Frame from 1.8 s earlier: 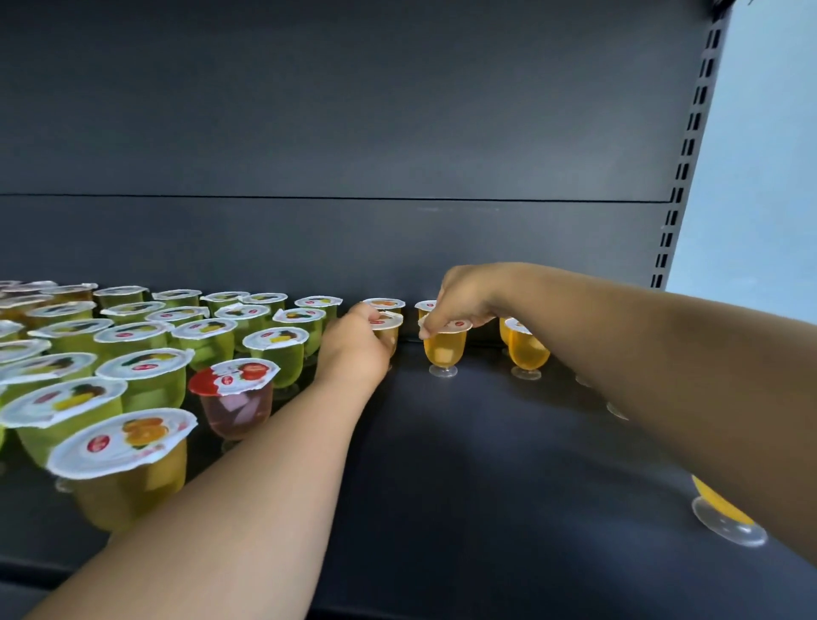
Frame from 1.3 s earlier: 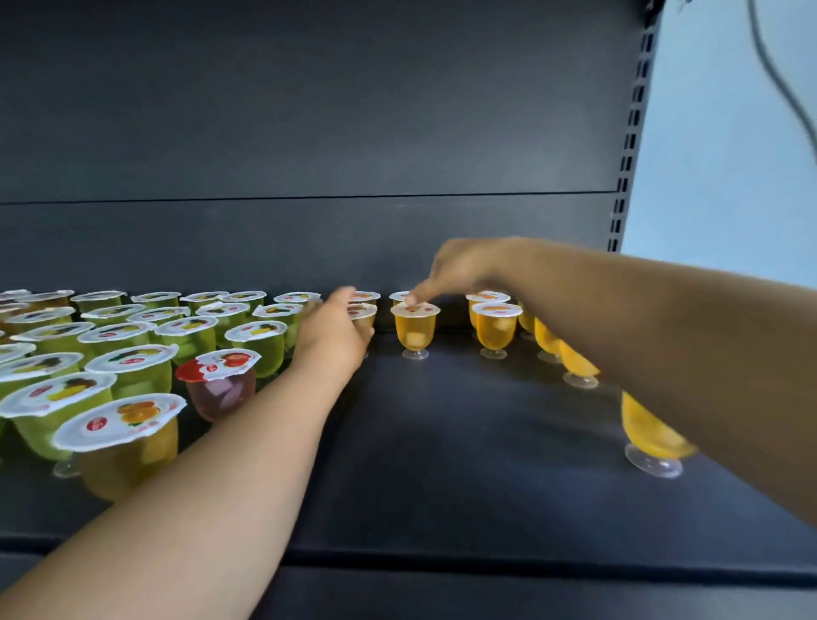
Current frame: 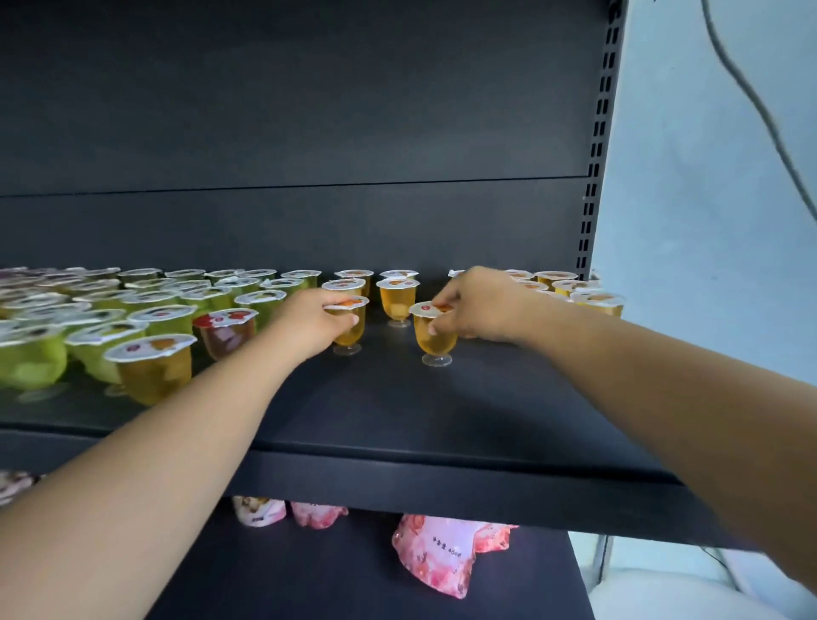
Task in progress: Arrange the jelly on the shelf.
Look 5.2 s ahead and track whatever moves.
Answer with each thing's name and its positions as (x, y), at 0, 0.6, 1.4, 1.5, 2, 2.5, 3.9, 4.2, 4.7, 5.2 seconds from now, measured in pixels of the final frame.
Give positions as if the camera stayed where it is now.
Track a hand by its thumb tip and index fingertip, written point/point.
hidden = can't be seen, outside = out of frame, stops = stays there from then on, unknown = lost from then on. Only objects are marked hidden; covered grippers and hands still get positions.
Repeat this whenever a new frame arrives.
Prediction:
orange jelly cup: (346, 320) (330, 316) (327, 310) stops
orange jelly cup: (434, 330) (398, 314) stops
orange jelly cup: hidden (535, 314) (540, 315) (548, 315) (493, 334) (318, 352) (304, 335) stops
orange jelly cup: (597, 306) (597, 306) (589, 316) (591, 317) (567, 335) (430, 351) (392, 330) stops
orange jelly cup: (462, 293) (462, 293) (462, 293) (462, 293) (462, 293) (462, 293) (462, 293) (473, 289) (477, 303) (461, 375)
orange jelly cup: hidden (572, 296) (572, 296) (572, 296) (572, 296) (572, 296) (572, 296) (575, 301) (592, 315) (550, 369)
left hand: (358, 309)/(358, 288) (339, 314)/(339, 289) (551, 301)/(544, 262) (565, 311)/(554, 277) (503, 329)/(509, 297) (338, 355)/(326, 310) (517, 310)/(491, 280) (485, 270)/(453, 251) (487, 289)/(468, 284) (475, 364)/(472, 331)
right hand: (424, 321)/(431, 313) (385, 323)/(396, 285) (583, 282)/(584, 276) (591, 288)/(580, 289) (560, 340)/(550, 305) (418, 361)/(419, 319) (575, 318)/(583, 313) (559, 293)/(577, 268) (569, 306)/(578, 285) (526, 384)/(522, 327)

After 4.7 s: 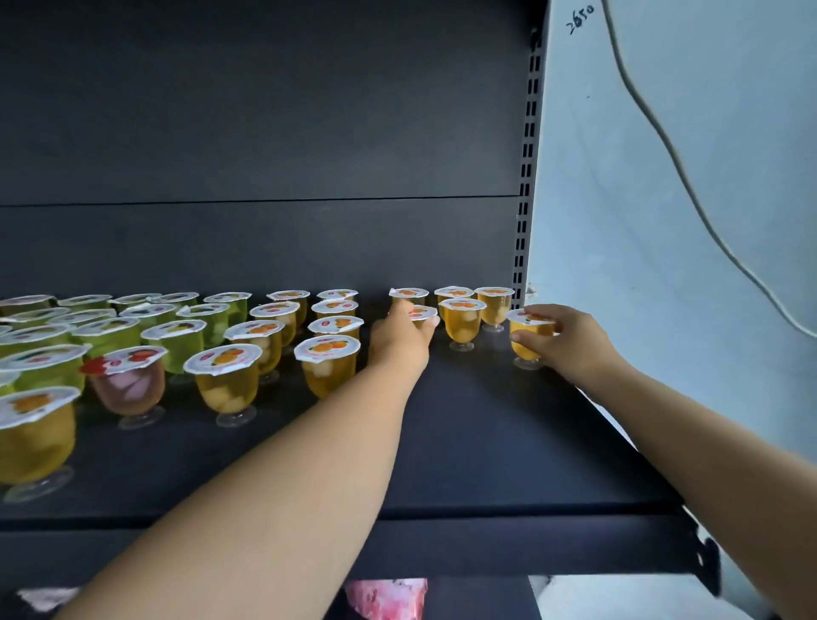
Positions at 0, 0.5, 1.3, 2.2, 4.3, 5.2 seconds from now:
orange jelly cup: (420, 325) (396, 419) (202, 427) (208, 423) stops
orange jelly cup: (531, 335) (490, 403) (311, 420) (308, 412) stops
orange jelly cup: (408, 297) (408, 297) (408, 297) (414, 309) (415, 297) (386, 306)
orange jelly cup: (452, 295) (452, 295) (452, 295) (452, 295) (437, 305) (430, 301)
orange jelly cup: (494, 304) (494, 304) (494, 304) (496, 307) (462, 333) (462, 333)
left hand: (429, 311)/(410, 306) (413, 407)/(411, 367) (222, 428)/(186, 339) (428, 310)/(421, 298) (420, 295)/(416, 310) (401, 297)/(391, 276)
right hand: (509, 327)/(516, 304) (468, 420)/(462, 359) (282, 456)/(335, 343) (503, 278)/(505, 286) (447, 296)/(442, 302) (428, 285)/(442, 298)

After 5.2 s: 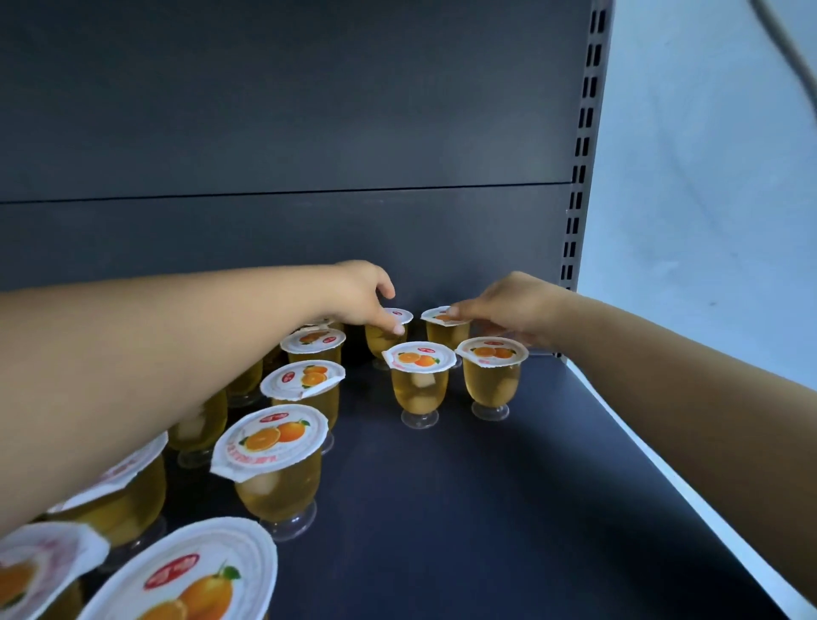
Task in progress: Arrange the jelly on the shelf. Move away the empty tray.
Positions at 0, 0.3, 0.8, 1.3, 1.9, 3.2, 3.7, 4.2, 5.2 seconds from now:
orange jelly cup: (492, 372) (491, 370) (458, 368) (463, 379) (463, 379) hidden hidden hidden hidden
orange jelly cup: (419, 377) (420, 385) (384, 381) (382, 393) (382, 393) hidden hidden hidden hidden
left hand: (407, 321)/(395, 290) (472, 366)/(442, 337) (412, 386)/(394, 355) (393, 300)/(377, 272) unknown
right hand: (443, 308)/(463, 325) (482, 381)/(478, 355) (442, 378)/(450, 349) (456, 370)/(502, 341) unknown

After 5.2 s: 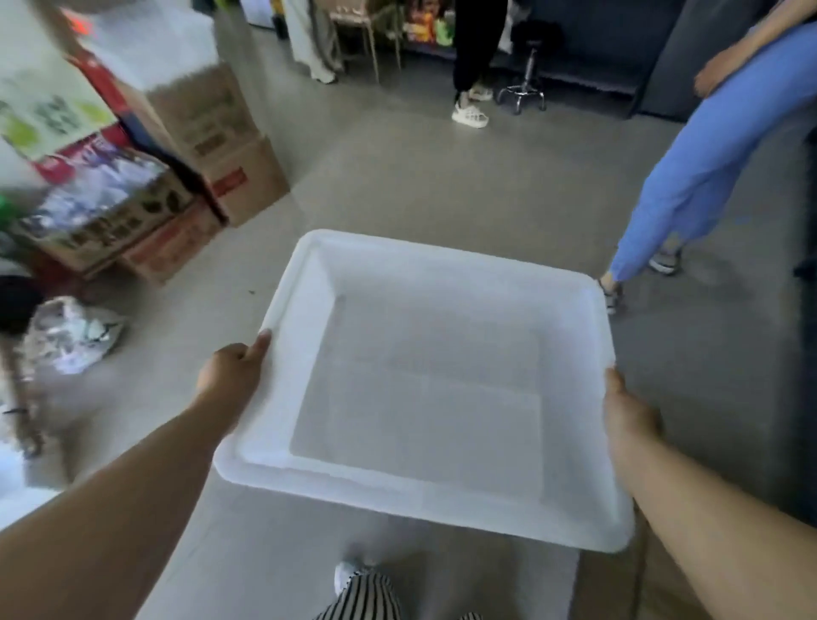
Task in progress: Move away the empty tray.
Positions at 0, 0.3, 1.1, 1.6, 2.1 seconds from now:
white plastic tray: (428, 387) (261, 318) (202, 177) (195, 127) (252, 154)
left hand: (265, 325)/(252, 368) (64, 306)/(78, 341) (83, 186)/(92, 208) (100, 129)/(110, 143) (193, 161)/(200, 164)
right hand: (608, 363)/(602, 400) (405, 244)/(419, 284) (267, 109)/(288, 133) (247, 75)/(268, 93) (274, 106)/(287, 120)

